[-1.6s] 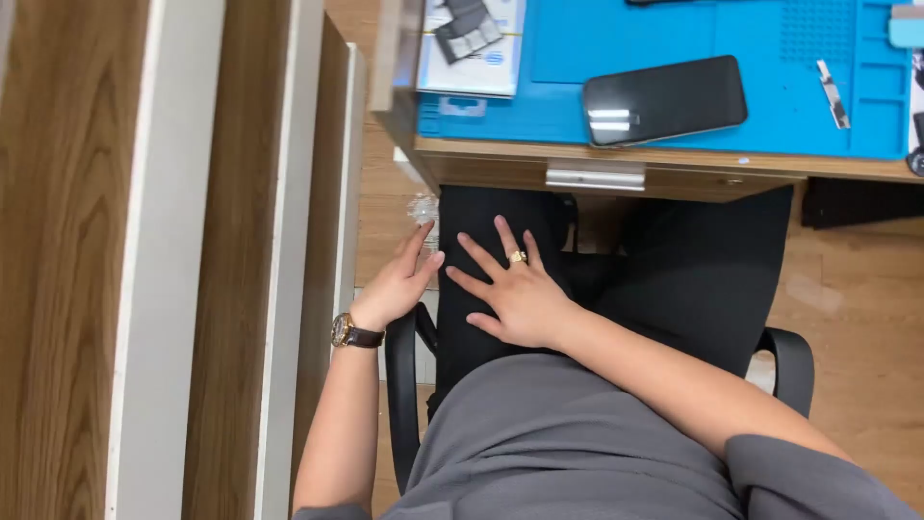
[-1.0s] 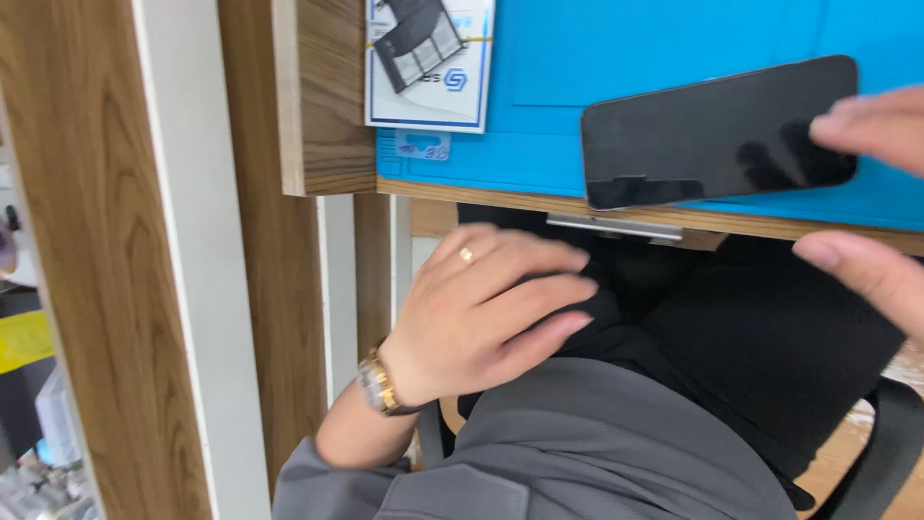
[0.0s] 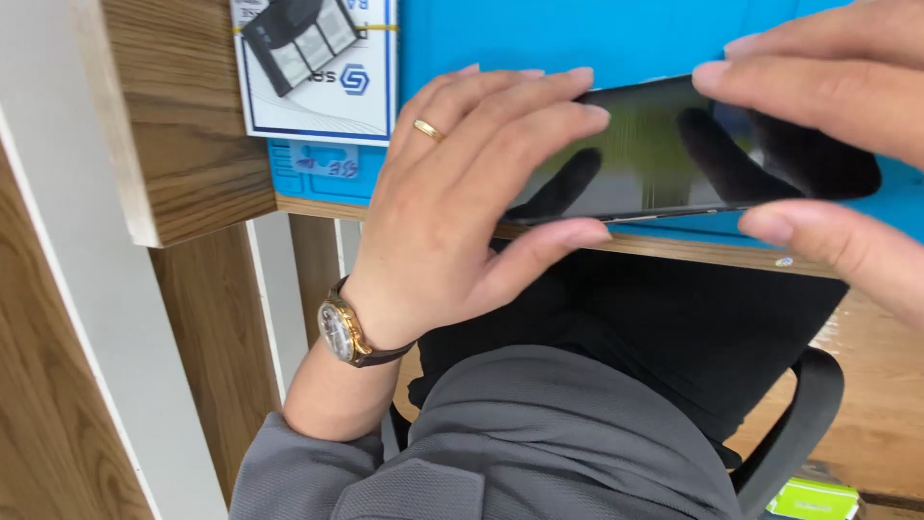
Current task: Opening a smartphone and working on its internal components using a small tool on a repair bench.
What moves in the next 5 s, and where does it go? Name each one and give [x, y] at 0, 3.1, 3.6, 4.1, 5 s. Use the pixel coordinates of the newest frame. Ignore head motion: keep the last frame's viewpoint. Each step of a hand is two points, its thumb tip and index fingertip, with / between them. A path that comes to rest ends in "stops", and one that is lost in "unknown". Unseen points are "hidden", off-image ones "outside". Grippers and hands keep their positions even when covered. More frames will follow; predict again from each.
black smartphone: [686, 149] hidden hidden [566, 235] [696, 183]
left hand: [605, 226]/[595, 121] [408, 371]/[404, 328] unknown

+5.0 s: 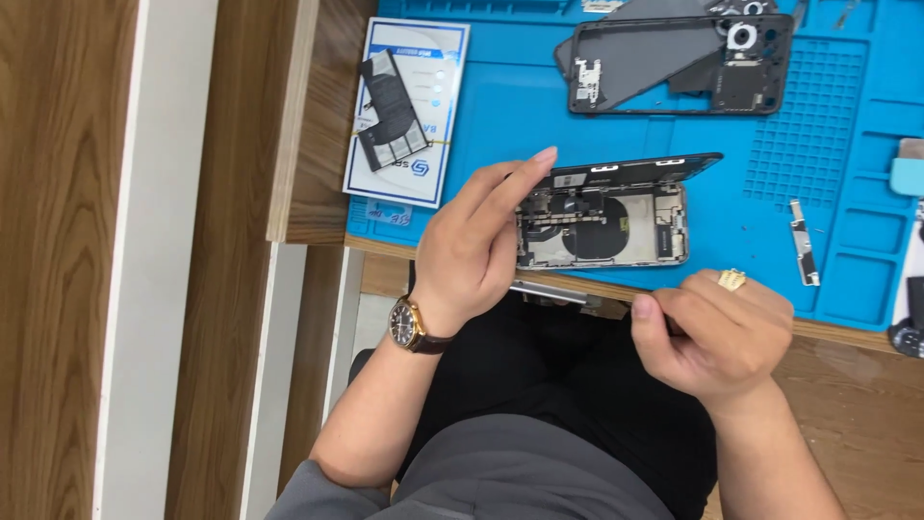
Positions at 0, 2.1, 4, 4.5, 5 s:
L-shaped battery with adhesive strips: [390, 116] [390, 116] hidden hidden [424, 428]
black L-shaped battery with printed text: hidden [750, 368] hidden [370, 156] [370, 156]
left hand: [499, 210]/[543, 160] [498, 340]/[519, 254] unknown
right hand: [648, 288]/[658, 324] [803, 402]/[808, 351] unknown

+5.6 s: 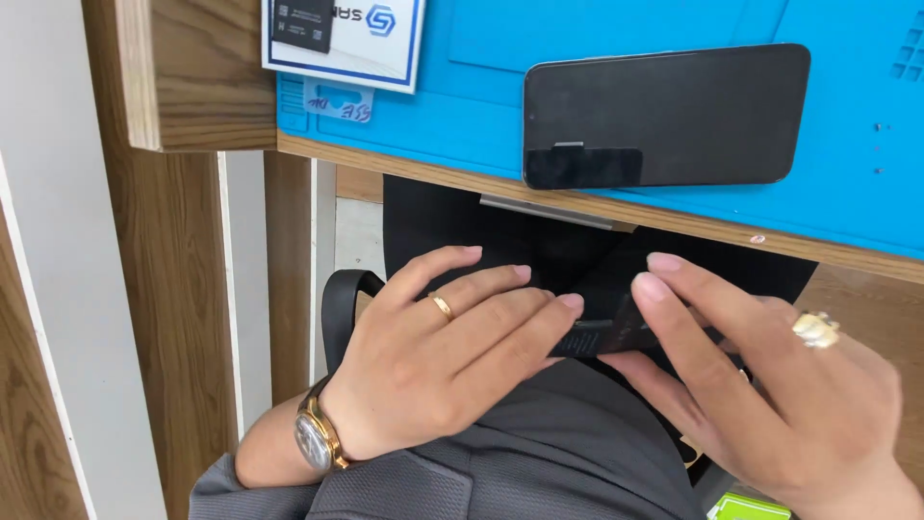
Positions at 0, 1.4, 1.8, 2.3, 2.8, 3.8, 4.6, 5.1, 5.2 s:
black smartphone: [664, 118] [660, 136] [665, 140] [665, 156] [687, 117] [712, 100] [681, 108] stops
L-shaped battery with adhesive strips: [614, 329] [686, 224] [673, 220] [670, 134] [634, 136] [613, 66] [625, 30] [633, 6] [643, 13]
left hand: [558, 326]/[572, 306] [652, 166]/outside [650, 155]/outside [669, 132]/outside [643, 43]/outside [600, 21]/outside [587, 14]/outside [576, 45]/outside [571, 44]/outside
right hand: [615, 356]/[641, 279] [643, 331]/[580, 309] [629, 332]/[568, 310] [640, 308]/[573, 307] [660, 306]/[663, 235] [679, 243]/[698, 147] [721, 237]/[676, 141] [686, 253]/[665, 185] [695, 251]/[674, 197]

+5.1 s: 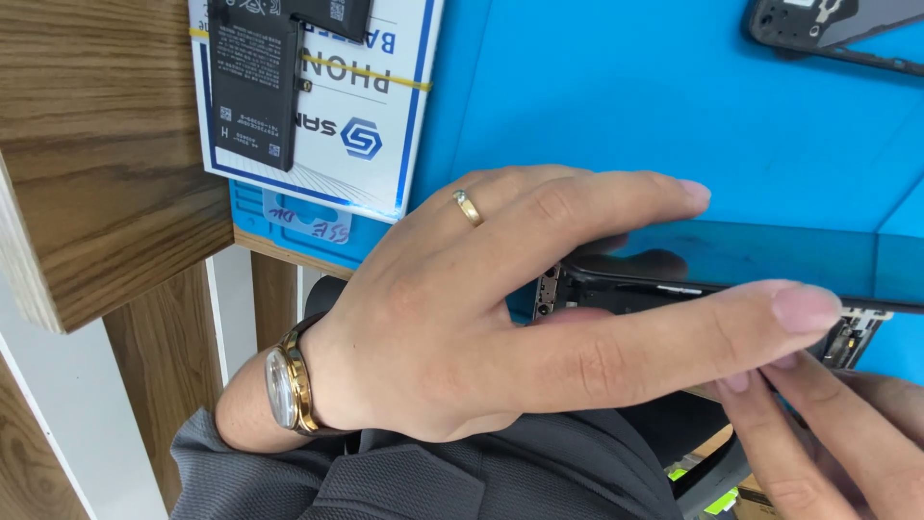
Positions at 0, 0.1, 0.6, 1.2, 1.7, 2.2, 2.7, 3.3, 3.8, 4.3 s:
black smartphone: [744, 274] [754, 266] [704, 277] [676, 278] [739, 277] [701, 277] [732, 277] [732, 287] [705, 289] [756, 284]
L-shaped battery with adhesive strips: [765, 351] [769, 348] [746, 365] hidden hidden hidden hidden hidden hidden hidden
left hand: [652, 319]/[756, 303] [644, 314]/[749, 299] [635, 298]/[705, 303] [625, 281]/[696, 280] [636, 315]/[709, 299] [619, 301]/[690, 307] [616, 302]/[704, 317] [624, 289]/[719, 315] [625, 293]/[703, 307] [657, 316]/[739, 319]
right hand: [728, 458]/[716, 370] [738, 457]/[723, 380] [740, 436]/[744, 390] [735, 427]/[720, 387] [724, 459]/[717, 378] [722, 444]/[710, 365] [736, 431]/[708, 368] [737, 453]/[714, 387] [711, 453]/[722, 386] [730, 446]/[731, 381]

